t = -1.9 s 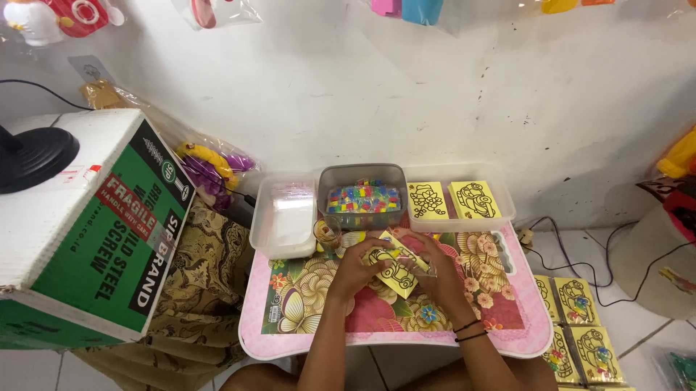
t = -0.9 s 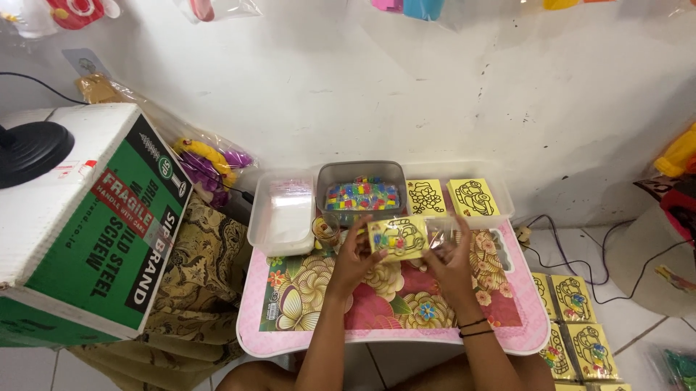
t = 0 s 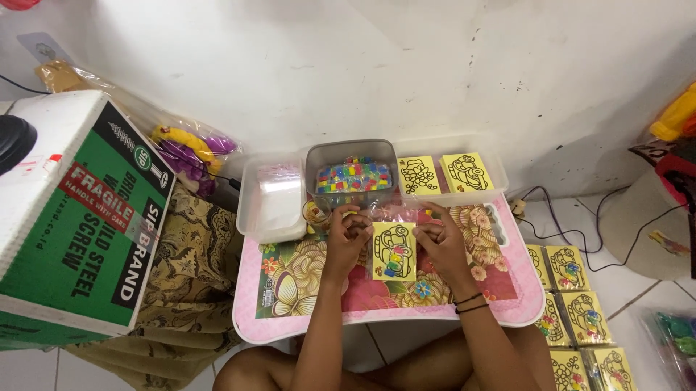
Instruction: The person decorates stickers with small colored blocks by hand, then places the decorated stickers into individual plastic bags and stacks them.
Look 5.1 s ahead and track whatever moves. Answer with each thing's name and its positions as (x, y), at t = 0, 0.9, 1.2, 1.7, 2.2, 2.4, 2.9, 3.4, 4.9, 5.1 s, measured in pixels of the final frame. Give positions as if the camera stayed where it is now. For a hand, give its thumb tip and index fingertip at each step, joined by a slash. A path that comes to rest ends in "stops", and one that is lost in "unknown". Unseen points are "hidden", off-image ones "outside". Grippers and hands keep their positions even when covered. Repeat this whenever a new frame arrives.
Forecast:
left hand: (370, 227)/(359, 209) (373, 232)/(374, 223) (372, 234)/(375, 224) (369, 232)/(374, 228) (366, 229)/(370, 227) (362, 229)/(367, 226) (363, 228)/(364, 223) (362, 230)/(365, 222) (388, 241)/(384, 221) (388, 241)/(385, 219)
right hand: (414, 231)/(423, 201) (413, 229)/(413, 218) (410, 231)/(410, 219) (406, 233)/(408, 225) (403, 233)/(407, 227) (405, 232)/(409, 227) (405, 229)/(411, 211) (405, 230)/(407, 217) (391, 240)/(389, 220) (392, 236)/(392, 214)

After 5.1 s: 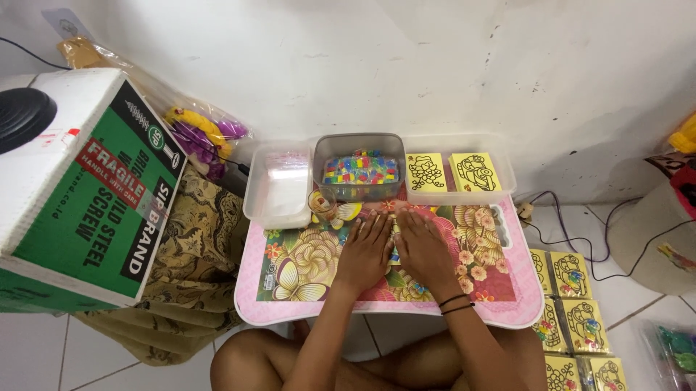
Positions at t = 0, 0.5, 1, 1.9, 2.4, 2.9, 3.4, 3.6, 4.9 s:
bagged yellow car sticker with colored blocks: (395, 241) (406, 248) (411, 247) outside outside (612, 384) outside outside outside
left hand: (392, 241)/(391, 218) (402, 254)/(398, 227) (401, 251)/(398, 225) (387, 253)/(390, 221) (375, 251)/(378, 225) (372, 244)/(375, 238) stops
right hand: (397, 237)/(398, 214) (414, 231)/(416, 221) (420, 235)/(424, 214) outside outside (609, 367)/(623, 369) (554, 328)/(587, 316) (556, 334)/(579, 323) outside

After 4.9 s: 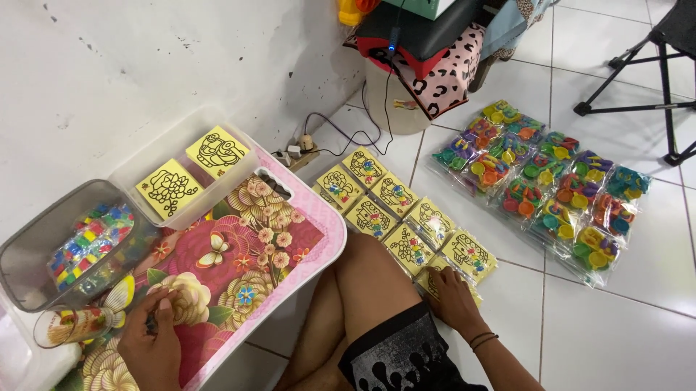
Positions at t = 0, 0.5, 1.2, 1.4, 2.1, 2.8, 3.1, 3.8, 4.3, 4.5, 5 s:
right hand: (425, 293)/(429, 267) (471, 284)/(483, 280) (454, 283)/(488, 281) (448, 285)/(486, 279) (452, 289)/(470, 265) (429, 288)/(427, 263) (428, 290)/(426, 263) (420, 284)/(421, 257) (430, 225)/(433, 202) (428, 227)/(431, 193) (420, 233)/(420, 200)

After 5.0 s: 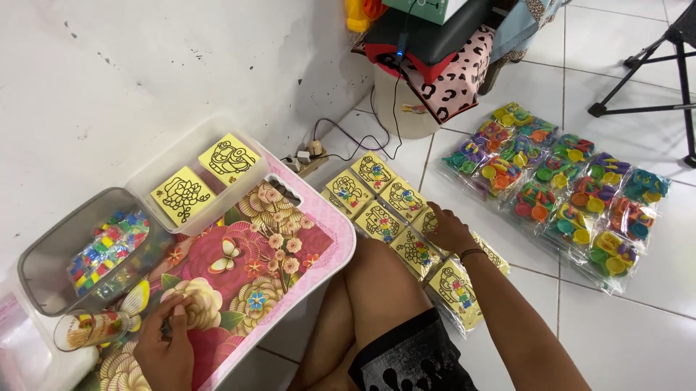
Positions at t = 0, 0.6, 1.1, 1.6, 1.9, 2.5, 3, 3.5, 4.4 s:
left hand: (182, 310)/(182, 301) (183, 308)/(185, 302) (182, 309)/(183, 299) (183, 310)/(182, 299) (183, 310)/(182, 299) (184, 306)/(185, 297) (184, 309)/(187, 299) (180, 308)/(183, 293) (18, 335)/(23, 339)
right hand: (429, 237)/(429, 203) (411, 265)/(407, 242) (420, 269)/(407, 251) (410, 261)/(415, 231) (409, 260)/(412, 223) (395, 220)/(394, 190) (247, 235)/(229, 206) (206, 284)/(192, 271) (214, 261)/(212, 260)

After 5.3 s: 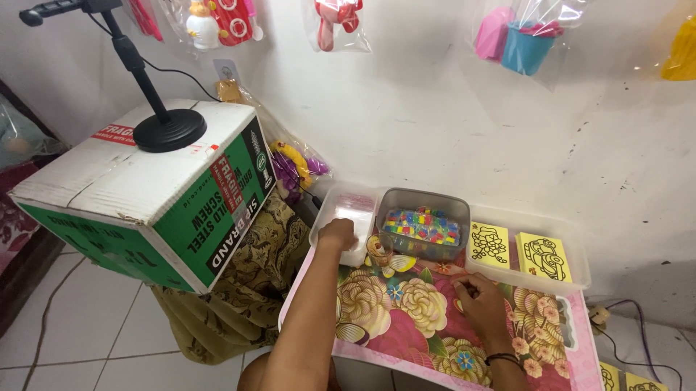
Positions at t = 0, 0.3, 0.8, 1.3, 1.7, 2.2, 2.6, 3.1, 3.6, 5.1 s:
empty clear plastic bag: (350, 225) (351, 217) (443, 261) (454, 297) (441, 297) stops
left hand: (350, 243)/(346, 238) (350, 218)/(352, 220) (433, 270)/(432, 268) (454, 312)/(455, 289) (430, 290)/(432, 288) (431, 282)/(422, 294) (427, 276)/(429, 285) (429, 280)/(425, 287) (426, 280)/(427, 288) (422, 274)/(426, 284)
right hand: (457, 286)/(452, 284) (457, 287)/(453, 284) (475, 281)/(453, 280) (471, 278)/(466, 283) (468, 280)/(465, 281) (471, 280)/(472, 280) (473, 280)/(471, 277) (475, 279)/(469, 280) (473, 277)/(464, 297) (537, 258)/(544, 252)

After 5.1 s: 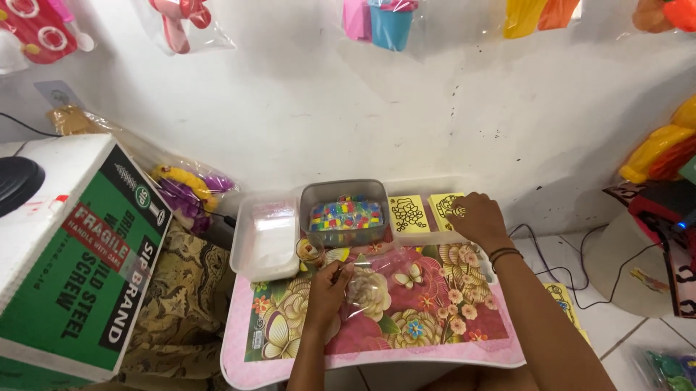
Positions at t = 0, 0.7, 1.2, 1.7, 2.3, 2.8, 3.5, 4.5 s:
right hand: (450, 217)/(455, 210) (443, 221)/(449, 205) (436, 228)/(448, 203) (441, 223)/(446, 201) (433, 220)/(434, 214) (433, 218)/(436, 212) (429, 217)/(436, 212) (428, 225)/(438, 231)

